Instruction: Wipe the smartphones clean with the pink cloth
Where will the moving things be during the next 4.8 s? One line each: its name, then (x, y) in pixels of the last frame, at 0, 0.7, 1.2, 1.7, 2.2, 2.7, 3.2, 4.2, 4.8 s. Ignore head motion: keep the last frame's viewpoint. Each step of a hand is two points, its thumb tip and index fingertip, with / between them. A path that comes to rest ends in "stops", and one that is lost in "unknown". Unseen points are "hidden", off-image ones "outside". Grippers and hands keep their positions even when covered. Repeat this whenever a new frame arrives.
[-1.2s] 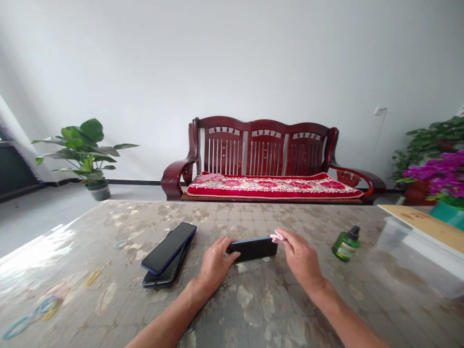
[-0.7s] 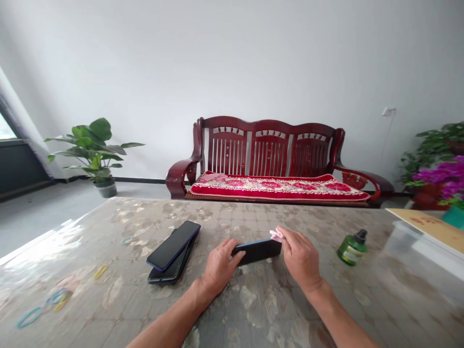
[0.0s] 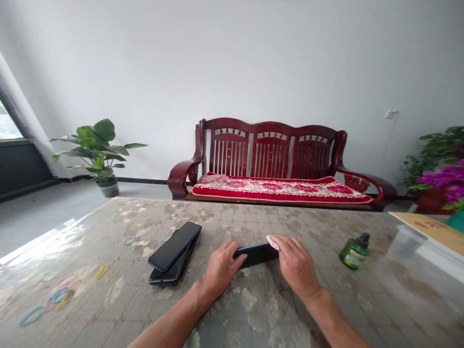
light blue smartphone: (257, 254) (252, 257) (257, 252) (254, 256) (257, 256) (260, 254) (258, 252) (258, 264) (259, 266)
small pink cloth: (272, 241) (260, 245) (250, 247) (259, 244) (275, 239) (280, 237) (283, 241) (262, 249) (260, 254)
left hand: (242, 255)/(243, 254) (243, 255)/(245, 253) (244, 255)/(245, 255) (243, 254)/(245, 254) (242, 255)/(243, 255) (243, 254)/(243, 254) (242, 250)/(244, 250) (240, 284)/(250, 272) (253, 295)/(259, 282)
right hand: (278, 246)/(268, 237) (269, 252)/(257, 243) (257, 256)/(247, 246) (265, 251)/(256, 243) (279, 244)/(269, 238) (289, 242)/(278, 236) (286, 244)/(278, 238) (268, 253)/(258, 247) (265, 257)/(254, 254)

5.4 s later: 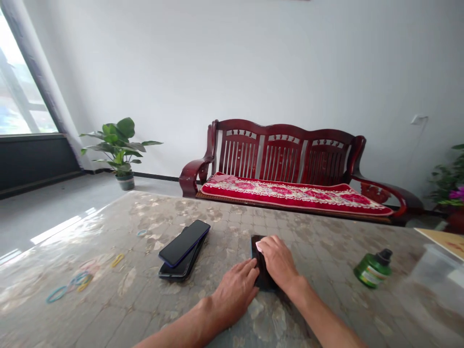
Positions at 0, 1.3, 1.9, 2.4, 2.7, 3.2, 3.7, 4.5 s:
light blue smartphone: (261, 263) (265, 272) stops
small pink cloth: (260, 246) (261, 254) (259, 248) (259, 248) (266, 260) (267, 251) (268, 262) (269, 259)
left hand: (255, 290)/(262, 279) (260, 304)/(263, 288) stops
right hand: (263, 247)/(256, 250) (269, 261)/(256, 256) (264, 252)/(256, 251) (265, 254)/(258, 255) (272, 265)/(262, 264) (272, 254)/(265, 256) (273, 269)/(262, 265) (275, 270)/(263, 258)

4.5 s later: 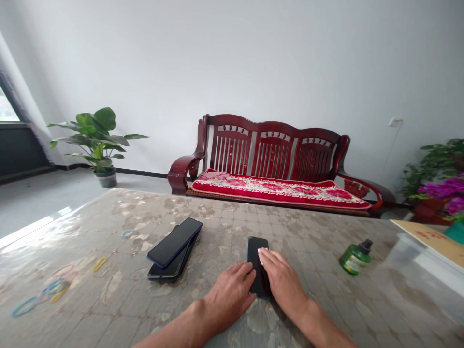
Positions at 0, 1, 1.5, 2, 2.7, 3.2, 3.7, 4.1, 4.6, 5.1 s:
small pink cloth: (262, 254) (262, 253) (255, 256) (249, 253) (255, 257) (261, 253) (260, 260) (261, 258) (258, 258) (268, 253)
left hand: (255, 297)/(257, 281) (254, 294)/(258, 281) (256, 290)/(255, 290) (255, 290)/(256, 295) (256, 287)/(261, 292) (252, 293)/(256, 290) (246, 276)/(249, 285) (244, 251)/(268, 250) (237, 270)/(253, 247) (251, 277)/(245, 255)
right hand: (268, 265)/(256, 253) (266, 261)/(255, 252) (261, 265)/(248, 257) (253, 258)/(243, 255) (260, 266)/(247, 259) (264, 262)/(253, 255) (265, 270)/(253, 262) (266, 273)/(253, 263) (264, 271)/(252, 263) (273, 261)/(262, 254)

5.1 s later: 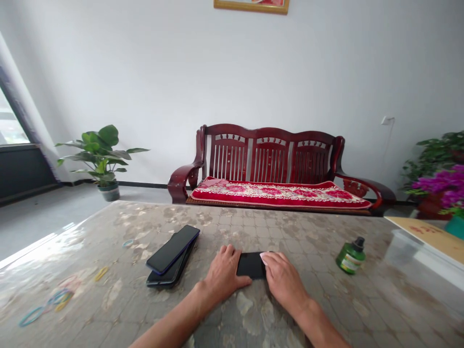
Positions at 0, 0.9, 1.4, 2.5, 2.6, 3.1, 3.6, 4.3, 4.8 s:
small pink cloth: (264, 256) (264, 253) (264, 253) (260, 260) (268, 257) (261, 256) (241, 255) (254, 251) (253, 256)
left hand: (248, 281)/(242, 259) (240, 280)/(239, 259) (239, 279)/(239, 259) stops
right hand: (269, 264)/(258, 257) (268, 258)/(258, 252) (267, 260)/(256, 255) (266, 269)/(254, 260) (273, 264)/(262, 257) (266, 264)/(255, 258) (246, 263)/(235, 258) (259, 257)/(249, 251) (259, 265)/(248, 257)

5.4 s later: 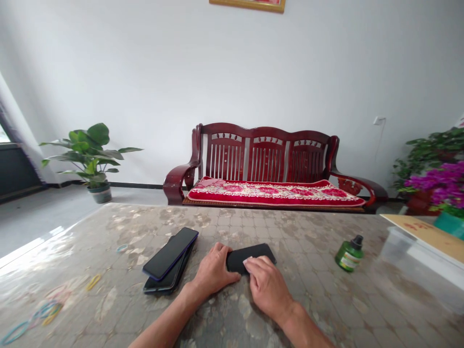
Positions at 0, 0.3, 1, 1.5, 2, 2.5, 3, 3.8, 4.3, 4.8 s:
light blue smartphone: (249, 259) (248, 259) (246, 257) (247, 258) (250, 255) (252, 255) (251, 255) (251, 255) (255, 262) (255, 267)
small pink cloth: (247, 261) (263, 253) (255, 253) (261, 245) (271, 241) (258, 246) (266, 241) (275, 239) (274, 241) (265, 240)
left hand: (235, 275)/(232, 255) (235, 276)/(230, 254) (232, 277)/(229, 252) (234, 268)/(231, 253) (234, 262)/(233, 257) (238, 258)/(237, 262) (237, 256)/(235, 263) (236, 256)/(234, 262) (243, 279)/(245, 277) (251, 299)/(252, 278)
right hand: (256, 271)/(242, 263) (267, 260)/(256, 253) (262, 261)/(248, 253) (265, 253)/(254, 245) (277, 243)/(269, 238) (265, 252)/(254, 242) (271, 246)/(261, 237) (277, 241)/(271, 236) (276, 239)/(273, 236) (269, 239)/(264, 236)

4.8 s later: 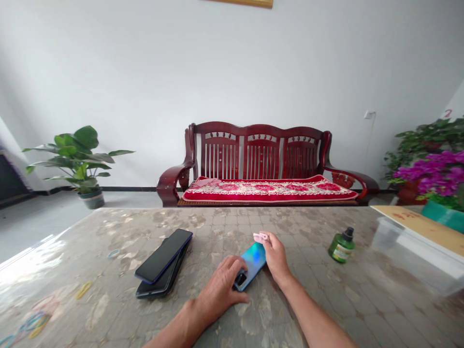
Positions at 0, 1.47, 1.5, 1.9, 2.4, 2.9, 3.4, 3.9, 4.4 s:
light blue smartphone: (250, 265) (257, 272) stops
small pink cloth: (260, 237) (253, 253) (252, 250) (253, 256) (252, 246) (252, 250) (251, 250) (253, 261) (248, 250)
left hand: (246, 296)/(247, 275) (258, 303)/(259, 293) (258, 303)/(259, 294) (256, 301)/(258, 292) (256, 299)/(256, 295) (256, 299)/(258, 295) (256, 301)/(258, 294) (256, 303)/(260, 290) (258, 304)/(257, 295)
right hand: (264, 236)/(259, 234) (258, 258)/(248, 254) (257, 256)/(249, 252) (258, 263)/(251, 263) (256, 250)/(249, 250) (256, 255)/(248, 250) (255, 254)/(250, 257) (259, 268)/(249, 270) (252, 252)/(243, 253)

